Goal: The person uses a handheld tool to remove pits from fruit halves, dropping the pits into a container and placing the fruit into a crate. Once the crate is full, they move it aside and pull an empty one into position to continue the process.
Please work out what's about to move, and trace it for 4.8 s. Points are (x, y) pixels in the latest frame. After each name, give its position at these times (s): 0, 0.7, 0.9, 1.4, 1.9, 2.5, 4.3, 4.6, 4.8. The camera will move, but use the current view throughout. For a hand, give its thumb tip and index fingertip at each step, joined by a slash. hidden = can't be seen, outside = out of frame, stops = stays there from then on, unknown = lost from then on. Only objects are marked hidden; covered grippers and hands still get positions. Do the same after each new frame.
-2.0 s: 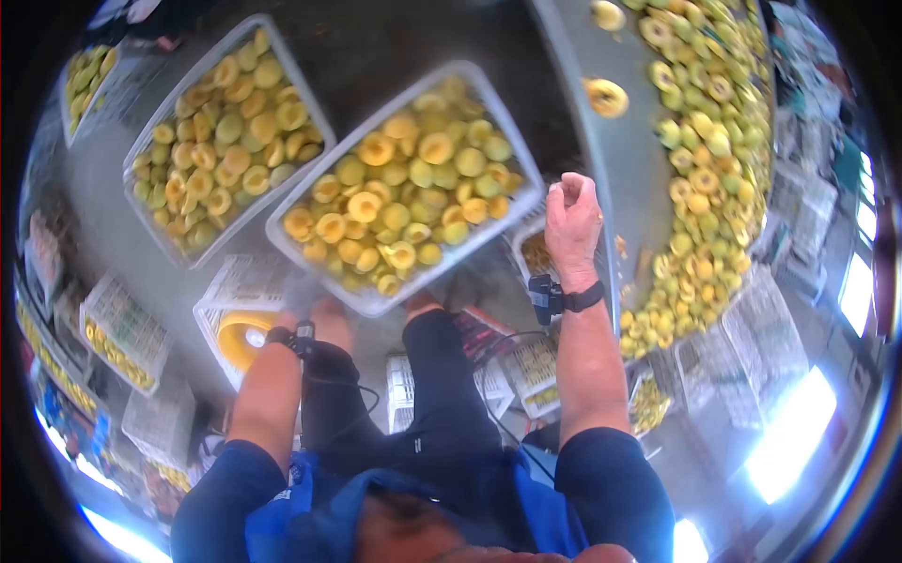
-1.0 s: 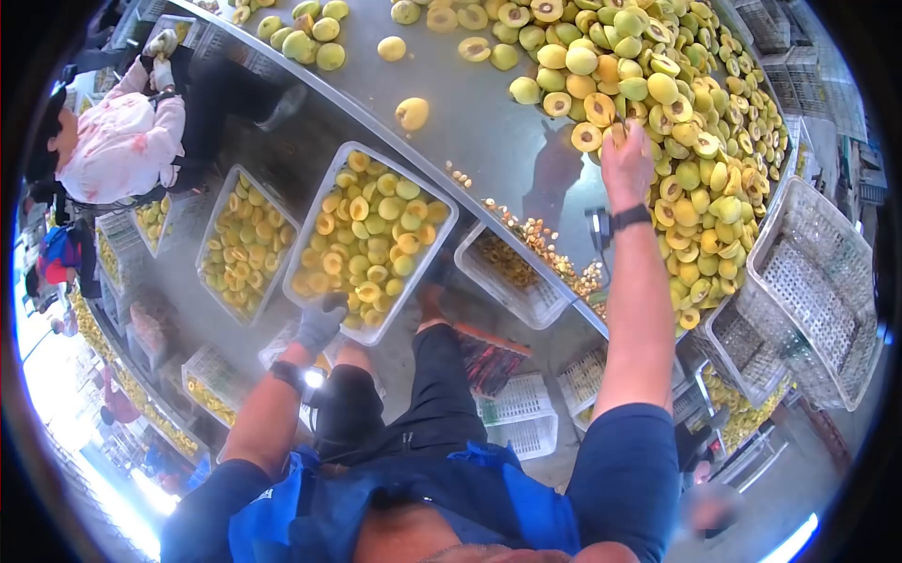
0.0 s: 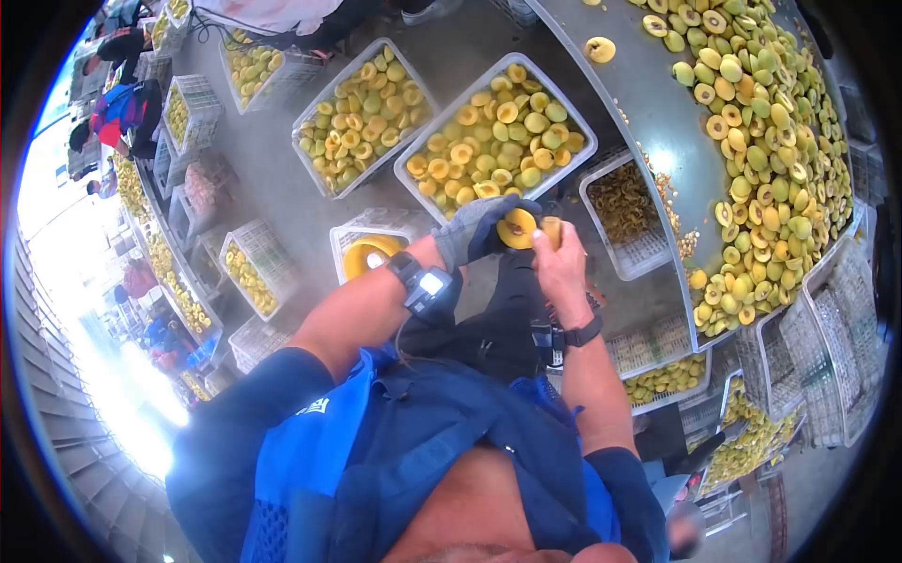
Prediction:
wooden-handled pitting tool: (551, 232) (546, 233) (556, 225) (554, 228) (552, 231) (569, 224) (623, 261) (604, 259) (604, 253)
orange-yellow peach half: (517, 228) (528, 215) (534, 208) (531, 217) (532, 217) (545, 211) (516, 178) (506, 104) hidden
left hand: (516, 197)/(538, 209) (524, 219)/(535, 201) (536, 187)/(538, 186) (541, 186)/(537, 190) (546, 185)/(539, 193) (571, 175)/(578, 190) (540, 187)/(537, 160) (524, 98)/(515, 92) (488, 78)/(482, 90)
right hand: (538, 228)/(544, 229) (541, 242)/(551, 235) (547, 234)/(558, 228) (545, 232)/(554, 230) (538, 239)/(545, 238) (559, 232)/(567, 233) (613, 260)/(612, 270) (595, 259)/(597, 267) (595, 252)/(596, 261)

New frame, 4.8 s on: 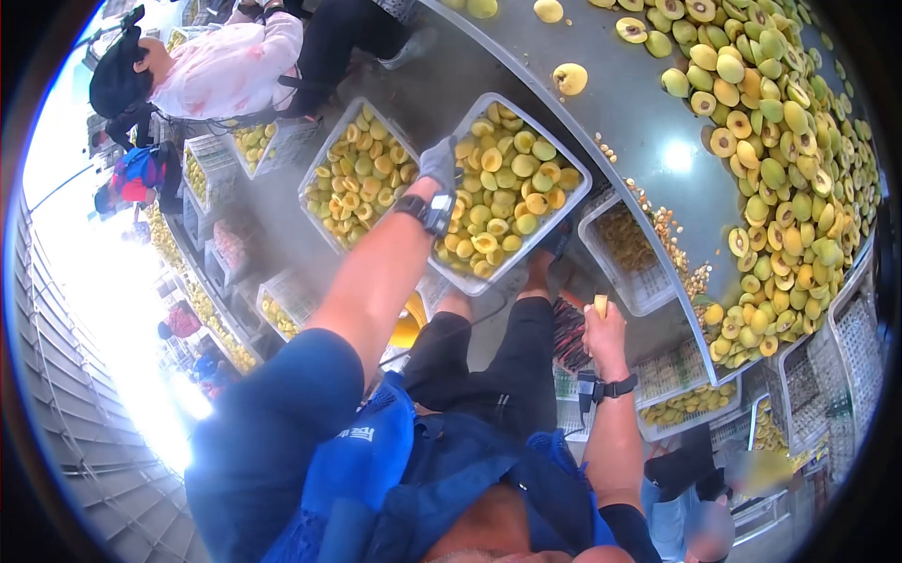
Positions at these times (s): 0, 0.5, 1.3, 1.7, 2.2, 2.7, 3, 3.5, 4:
wooden-handled pitting tool: (600, 305) (686, 126) (629, 205) (631, 244) (597, 230) (564, 252) (547, 259) (542, 266) (535, 269)
greenish-yellow peach half: hidden hidden (596, 207) (597, 236) (565, 236) (544, 232) (531, 240) (524, 247) (522, 248)
left hand: (456, 135)/(457, 146) (473, 228)/(478, 224) (563, 198)/(581, 196) (598, 244)/(607, 219) (551, 225)/(563, 215) (533, 210)/(546, 210) (528, 224)/(531, 221) (533, 221)/(528, 228) (529, 230)/(536, 227)
right hand: (590, 307)/(593, 313) (674, 135)/(688, 132) (618, 218)/(608, 186) (608, 254)/(608, 224) (574, 232)/(573, 222) (556, 258)/(564, 254) (540, 276)/(543, 270) (535, 276)/(546, 268) (536, 284)/(548, 275)

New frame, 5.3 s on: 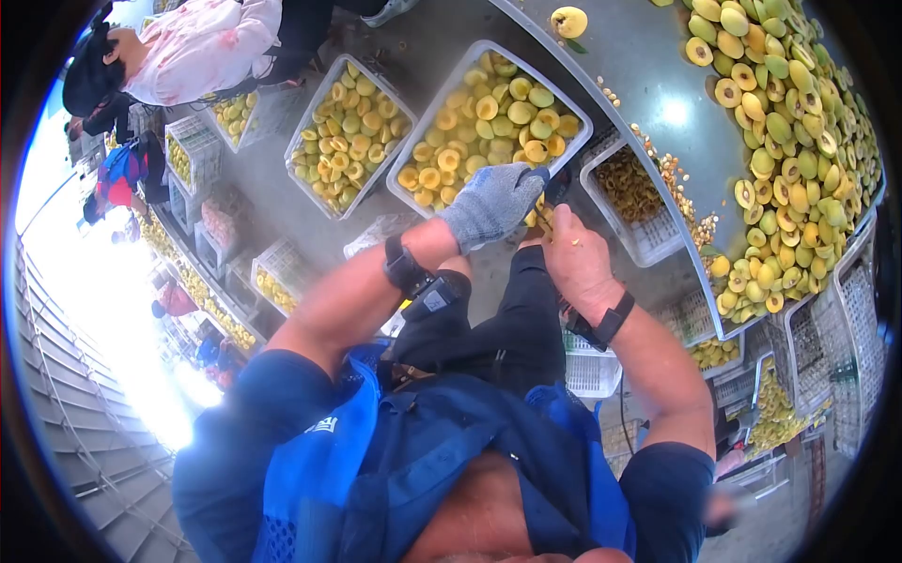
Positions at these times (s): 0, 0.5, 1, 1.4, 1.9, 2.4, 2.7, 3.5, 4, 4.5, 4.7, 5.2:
wooden-handled pitting tool: (544, 221) (564, 222) (552, 238) (548, 235) (552, 230) (541, 232) (535, 238) (544, 233) (537, 236) (540, 251) (545, 248) (605, 244)
greenish-yellow peach half: (534, 211) (538, 203) (547, 217) (547, 208) (548, 198) (548, 200) (550, 209) (558, 208) (549, 202) (550, 211) (559, 210) (553, 194)
peach pit with yellow flesh: hidden hidden hidden hidden hidden hidden hidden hidden hidden (549, 222) (556, 219) (614, 223)
left hand: (532, 188)/(535, 178) (541, 173)/(545, 193) (551, 209)/(553, 197) (551, 204)/(557, 184) (546, 200)/(553, 176) (538, 204)/(569, 181) (541, 209)/(568, 195) (568, 181)/(575, 189) (565, 180)/(575, 190) (547, 169)/(571, 186) (556, 166)/(579, 189) (548, 155)/(574, 173)
right hand: (548, 236)/(557, 225) (561, 235)/(574, 225) (546, 250)/(547, 242) (546, 243)/(551, 234) (533, 239)/(526, 229) (539, 238)/(542, 226) (529, 245)/(532, 232) (546, 239)/(554, 238) (524, 252)/(525, 250) (530, 259)/(538, 254) (527, 260)/(533, 251) (594, 248)/(603, 251)

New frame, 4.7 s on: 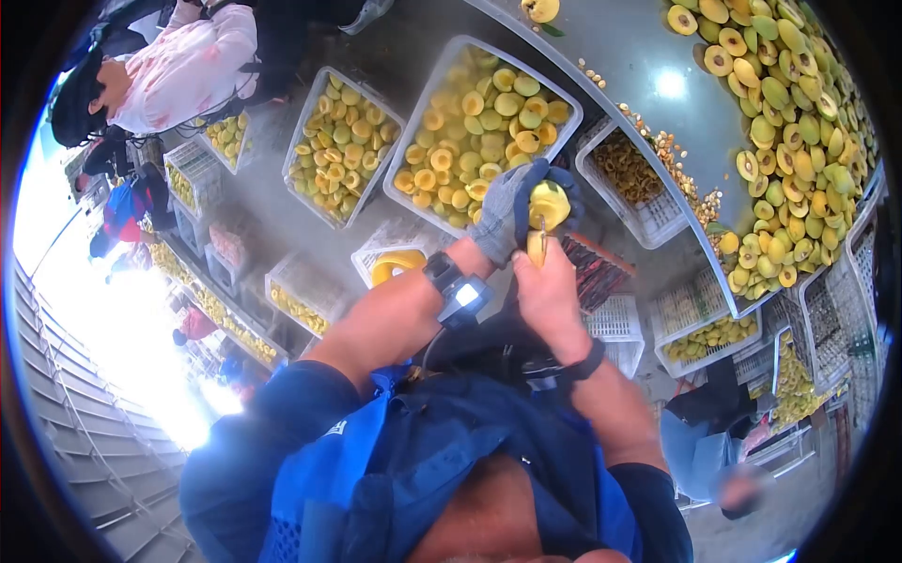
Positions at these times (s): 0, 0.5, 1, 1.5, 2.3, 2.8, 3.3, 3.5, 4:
wooden-handled pitting tool: (537, 245) (604, 232) (644, 230) (652, 219) (659, 214) (672, 213) (653, 205) (644, 206) (651, 196)
greenish-yellow peach half: (547, 205) (542, 187) (542, 187) (538, 192) (526, 193) (494, 187) (543, 127) stops
peach pit with yellow flesh: (544, 215) (611, 210) (645, 215) (647, 208) (655, 200) (674, 200) (654, 190) (641, 196) (635, 195)
left hand: (537, 160)/(566, 181) (531, 149)/(561, 164) (528, 153)/(555, 170) (551, 205)/(554, 179) (536, 192)/(539, 188) (507, 195)/(504, 171) (536, 115)/(539, 118) (526, 132)/(532, 134) (495, 157)/(502, 159)
right hand: (519, 259)/(526, 249) (593, 237)/(603, 239) (634, 236)/(640, 243) (642, 219)/(645, 229) (645, 219)/(649, 229) (658, 218)/(662, 226) (643, 208)/(647, 211) (633, 210)/(633, 214) (642, 200)/(649, 203)

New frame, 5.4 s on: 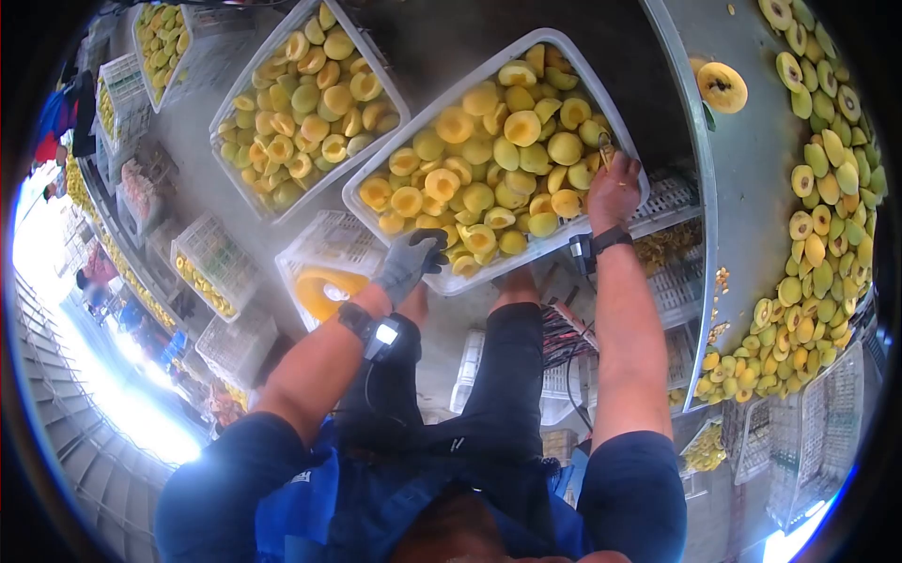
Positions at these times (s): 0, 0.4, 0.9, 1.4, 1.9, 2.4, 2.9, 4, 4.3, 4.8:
wooden-handled pitting tool: (607, 152) (641, 169) (611, 80) (640, 142) (635, 266) (226, 31) outside (265, 11) (504, 286) (591, 407)
white crate full of peach halves: (495, 160) (483, 170) (490, 175) (490, 242) (393, 286) (246, 176) (259, 138) (232, 154) (222, 152) (222, 152)
left hand: (434, 237)/(443, 235) (380, 245)/(387, 240) (390, 232)/(398, 222) (384, 301)/(381, 286) (272, 337)/(273, 322) (170, 259)/(173, 252) (179, 218)/(184, 213) (160, 243)/(149, 233) (204, 265)/(189, 242) (231, 321)/(224, 296)
right hand: (603, 168)/(614, 158) (632, 176)/(644, 171) (595, 94)/(603, 91) (620, 169)/(620, 159) (575, 279)/(575, 251) (224, 86)/(245, 70) (254, 24)/(281, 1) (250, 51)/(260, 29) (477, 283)/(475, 288) (564, 409)/(567, 410)

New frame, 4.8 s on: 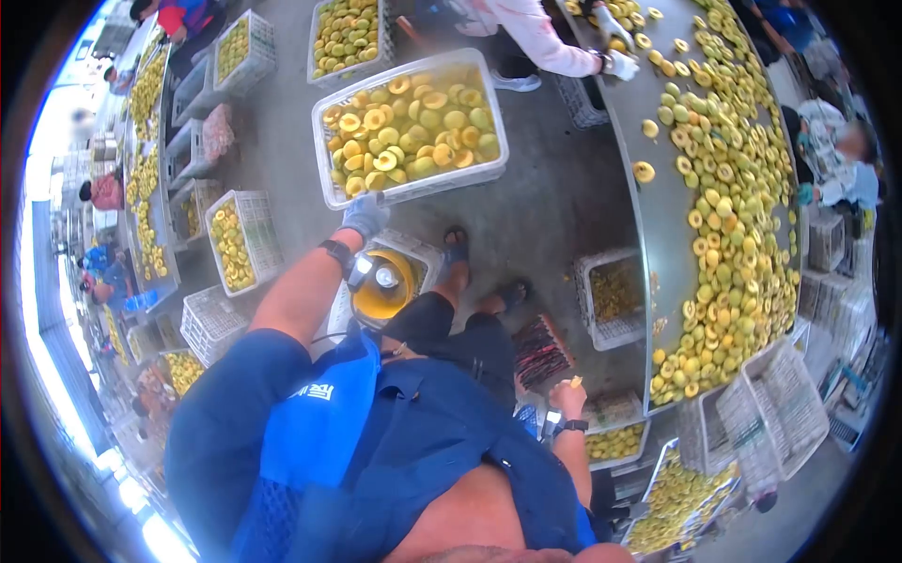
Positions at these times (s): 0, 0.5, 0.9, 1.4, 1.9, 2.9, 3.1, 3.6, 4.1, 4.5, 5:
wooden-handled pitting tool: (575, 383) (549, 453) (546, 458) (596, 487) (746, 478) hidden hidden hidden hidden (624, 329) (622, 372)
empty white plastic crate: (778, 408) (778, 408) (778, 408) (778, 408) (773, 413) (768, 409) (773, 402) (719, 303) (565, 284) (548, 286) (560, 237)
left hand: (385, 208)/(381, 196) (419, 250)/(411, 248) (468, 206)/(463, 206) (510, 212)/(507, 208) (539, 288)/(531, 284) (538, 314)/(533, 306) (617, 331)/(616, 320) (638, 305)/(636, 300) (460, 343)/(452, 322) (472, 296)/(458, 293) (500, 263)/(485, 263)
right hand: (555, 385)/(556, 388) (529, 447)/(526, 448) (537, 452)/(531, 449) (595, 475)/(585, 474) (750, 465)/(740, 464) (778, 474)/(768, 477) (774, 491)/(767, 487) (789, 417)/(784, 398) (663, 311)/(651, 303) (614, 329)/(611, 334) (613, 372)/(613, 376)

